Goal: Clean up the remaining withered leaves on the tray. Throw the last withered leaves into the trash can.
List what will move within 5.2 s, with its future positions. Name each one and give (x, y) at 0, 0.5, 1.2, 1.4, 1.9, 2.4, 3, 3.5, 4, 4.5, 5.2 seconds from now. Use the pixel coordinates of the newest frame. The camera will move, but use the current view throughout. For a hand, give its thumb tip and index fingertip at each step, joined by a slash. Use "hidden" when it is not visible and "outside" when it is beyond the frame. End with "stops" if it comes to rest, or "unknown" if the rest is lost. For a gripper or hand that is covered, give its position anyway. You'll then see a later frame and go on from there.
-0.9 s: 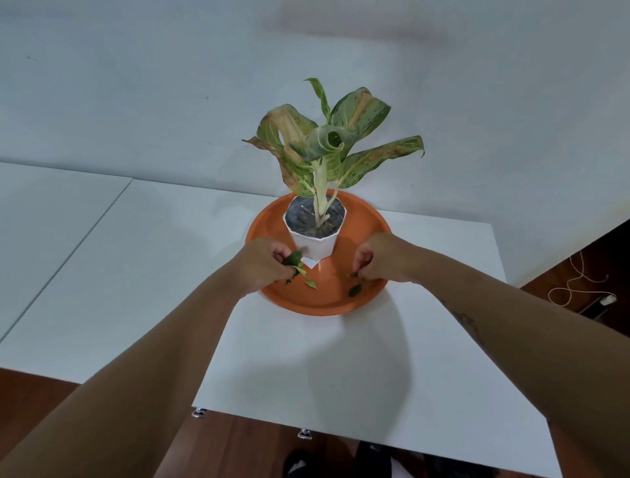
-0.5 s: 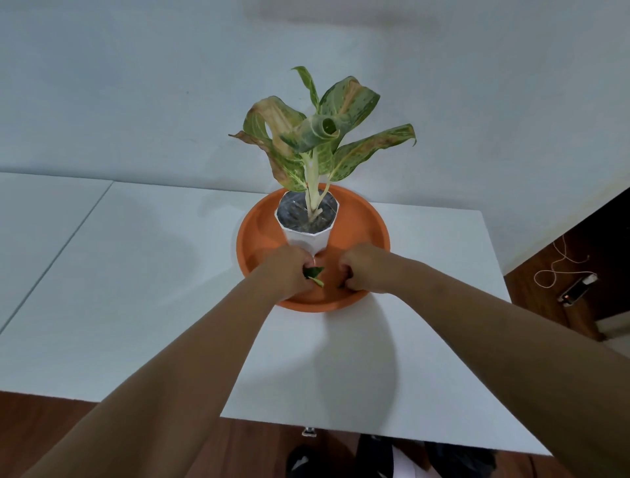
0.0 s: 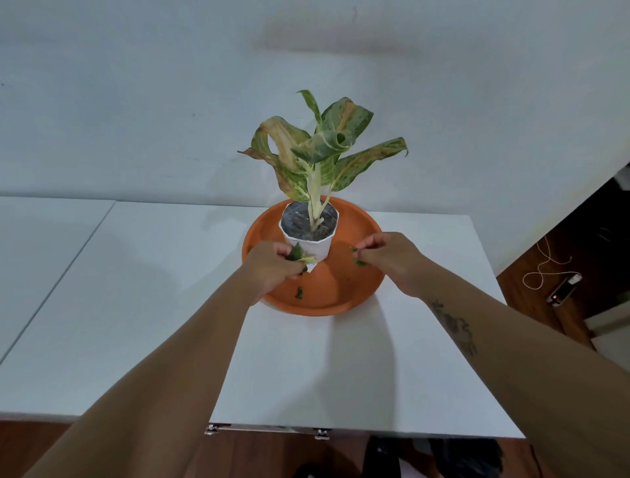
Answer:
bunch of green and yellow leaf scraps: (298, 256) (312, 283) (305, 250) (334, 253) (417, 267) (543, 322) (489, 381) (454, 416) (462, 427) stops
small bunch of green leaf scraps: (357, 257) (353, 262) (356, 257) (379, 254) (470, 275) (594, 326) (530, 387) (470, 421) stops
left hand: (305, 268)/(303, 263) (315, 293)/(305, 289) (318, 258)/(316, 256) (345, 261)/(348, 256) (443, 274)/(444, 271) (605, 334)/(607, 331) (531, 394)/(513, 390) (477, 411)/(463, 406) (489, 392)/(495, 392) (508, 397)/(521, 399) (519, 284)/(515, 295)
right hand: (356, 256)/(355, 251) (349, 261)/(350, 258) (355, 252)/(356, 248) (380, 251)/(377, 249) (485, 276)/(483, 277) (629, 331)/(623, 327) (551, 388)/(554, 386) (488, 417)/(485, 413) (523, 405)/(514, 402) (547, 396)/(546, 406) (551, 277)/(538, 279)

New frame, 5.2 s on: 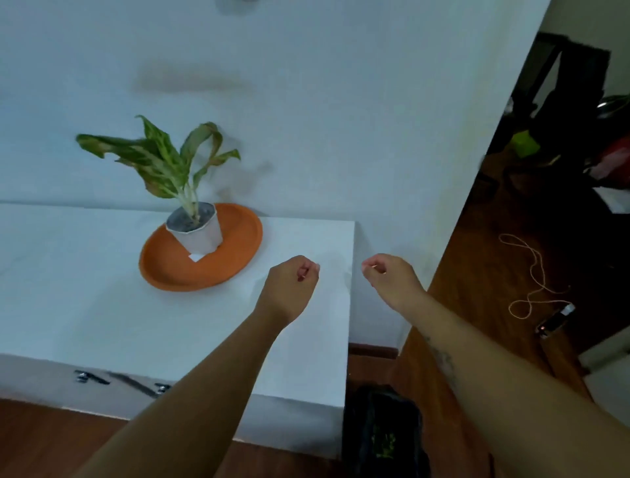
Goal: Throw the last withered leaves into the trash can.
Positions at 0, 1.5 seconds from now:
left hand: (315, 266)/(316, 276) (156, 278)/(148, 235)
right hand: (364, 265)/(361, 268) (174, 234)/(221, 206)

